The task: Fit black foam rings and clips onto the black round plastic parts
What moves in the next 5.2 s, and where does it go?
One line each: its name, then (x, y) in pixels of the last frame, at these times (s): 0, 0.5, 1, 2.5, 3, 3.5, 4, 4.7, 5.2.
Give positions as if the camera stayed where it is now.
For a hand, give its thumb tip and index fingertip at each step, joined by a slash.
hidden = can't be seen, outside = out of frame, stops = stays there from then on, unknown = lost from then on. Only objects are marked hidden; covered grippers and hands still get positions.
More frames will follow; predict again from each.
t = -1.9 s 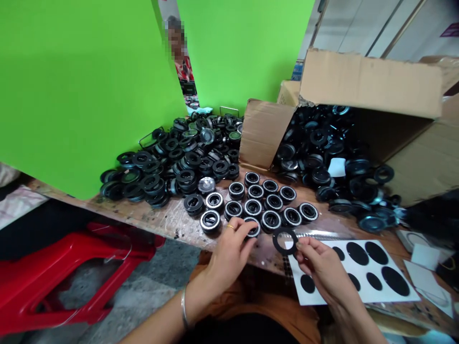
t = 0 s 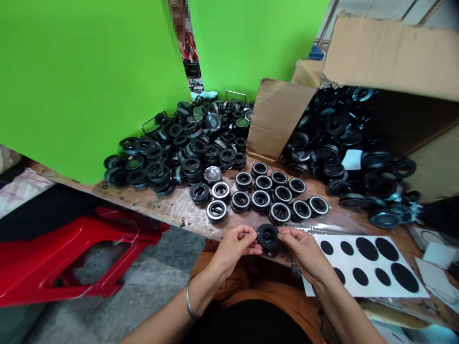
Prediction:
black foam ring: (268, 235) (268, 235) (268, 233) (160, 133) hidden hidden hidden hidden hidden
black round plastic part with silver rim: (268, 240) (268, 239) (268, 237) (160, 137) hidden hidden hidden hidden hidden
black foam ring: (366, 248) (366, 248) (366, 248) (366, 248) (366, 248) (366, 248) (367, 242) (398, 249) (311, 226)
left hand: (259, 233)/(256, 236) (263, 233)/(256, 233) (265, 229)/(264, 227) (160, 132)/(156, 127) unknown
right hand: (277, 234)/(277, 237) (277, 232)/(279, 240) (276, 231)/(278, 232) (319, 246)/(316, 249) (416, 267)/(414, 272) (378, 239)/(373, 237) (375, 237)/(374, 236) (424, 258)/(423, 262) (334, 236)/(330, 234)

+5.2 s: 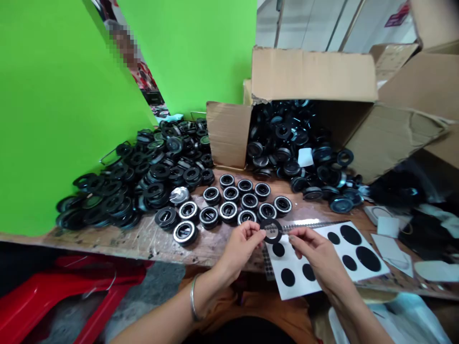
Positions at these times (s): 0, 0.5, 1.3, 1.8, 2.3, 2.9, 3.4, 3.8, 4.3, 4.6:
black foam ring: (271, 230) (264, 231) (238, 247) stops
black round plastic part with silver rim: (247, 219) (247, 223) (240, 249) stops
left hand: (269, 232)/(262, 234) (245, 240)/(244, 221) (225, 244)/(224, 250) (227, 245)/(226, 252) (226, 245)/(225, 252) (228, 245)/(226, 249) (237, 260)/(235, 241) (229, 254)/(227, 246) (229, 249)/(226, 249) (228, 249)/(226, 249)
right hand: (289, 236)/(289, 234) (271, 233)/(275, 238) (244, 242)/(247, 241) (242, 243)/(243, 240) (242, 242)/(244, 241) (243, 243)/(246, 245) (245, 243)/(246, 244) stops

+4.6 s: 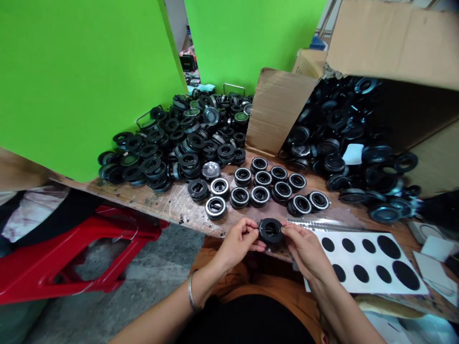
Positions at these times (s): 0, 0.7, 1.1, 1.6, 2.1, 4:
left hand: (263, 230)/(257, 229) (263, 227)/(257, 229) (266, 227)/(259, 223) (265, 227)/(263, 223) (256, 213)/(264, 223) (285, 153)/(281, 152)
right hand: (280, 227)/(280, 225) (280, 227)/(280, 226) (279, 226)/(281, 233) (280, 228)/(283, 233) (260, 220)/(276, 224) (408, 247)/(402, 248)

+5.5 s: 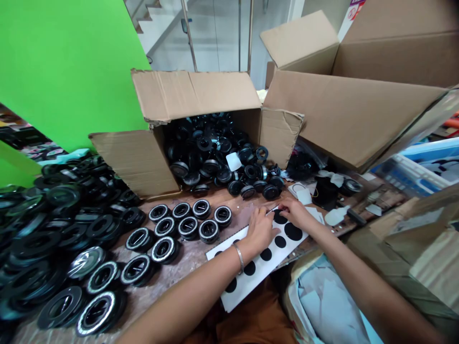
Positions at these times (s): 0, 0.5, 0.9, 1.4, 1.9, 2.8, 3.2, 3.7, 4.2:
black foam ring: (280, 217) (280, 217) (280, 217) (280, 217) (280, 217) hidden hidden (271, 229) (265, 226)
left hand: (279, 229)/(276, 213) (279, 231)/(274, 212) (279, 230)/(273, 211) (278, 230)/(273, 213) (278, 230)/(272, 213) (272, 234)/(279, 214) (261, 247)/(264, 230) (244, 284)/(247, 262) (244, 285)/(246, 263)
right hand: (282, 212)/(278, 211) (282, 211)/(280, 212) (283, 209)/(279, 211) (282, 208)/(278, 211) (285, 216)/(282, 220) (282, 211)/(288, 199) (274, 216)/(281, 209) (260, 228)/(264, 220) (258, 224)/(258, 217)

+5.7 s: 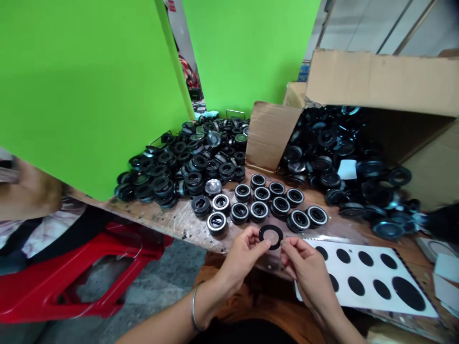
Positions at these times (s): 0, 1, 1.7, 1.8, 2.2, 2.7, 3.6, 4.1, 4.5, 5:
black foam ring: (270, 237) (286, 247) (266, 241) (265, 242) (265, 241) (265, 240) (264, 241) (264, 239) (251, 234) hidden
black round plastic part with silver rim: (217, 224) (238, 241) (265, 245) (265, 245) (265, 245) (265, 244) (265, 245) (264, 242) (253, 237) hidden
left hand: (272, 241)/(268, 240) (237, 235)/(228, 238) (258, 238)/(254, 244) (257, 238)/(254, 244) (257, 239)/(254, 244) (259, 238)/(252, 243) (259, 239)/(258, 236) (250, 226)/(258, 235) (248, 231)/(243, 227) unknown
right hand: (281, 241)/(282, 248) (296, 248)/(300, 255) (276, 240)/(275, 244) (275, 240)/(275, 243) (274, 240)/(274, 243) (274, 239)/(278, 247) (268, 232)/(273, 238) (260, 252)/(267, 239) (279, 235)/(275, 234) (337, 266)/(340, 271)

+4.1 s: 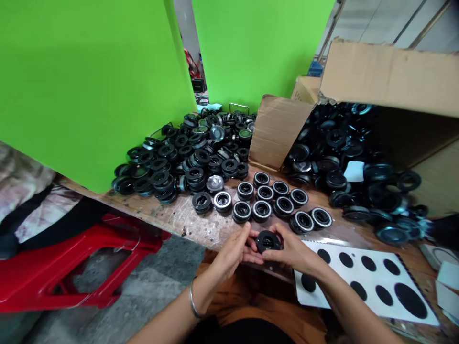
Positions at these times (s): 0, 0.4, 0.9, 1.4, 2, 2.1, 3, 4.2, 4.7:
black foam ring: (268, 241) (256, 236) hidden hidden hidden hidden hidden hidden hidden
black round plastic part with silver rim: (268, 244) (256, 239) hidden hidden hidden hidden hidden hidden hidden
black foam ring: (411, 300) (411, 300) (411, 300) (411, 300) (409, 289) (409, 289) (425, 297) (297, 241) (295, 241)
black round plastic part with silver rim: (262, 210) (262, 210) (262, 210) (262, 210) (262, 210) (262, 210) (262, 210) (262, 210) (268, 230)
left hand: (254, 227)/(261, 236) (253, 233)/(247, 227) unknown
right hand: (264, 254)/(271, 240) (284, 238)/(278, 236) (344, 273)/(347, 278) (427, 290)/(417, 283) (421, 286)/(414, 281) (421, 285)/(414, 281) outside (310, 241)/(314, 251) (303, 242)/(304, 247)

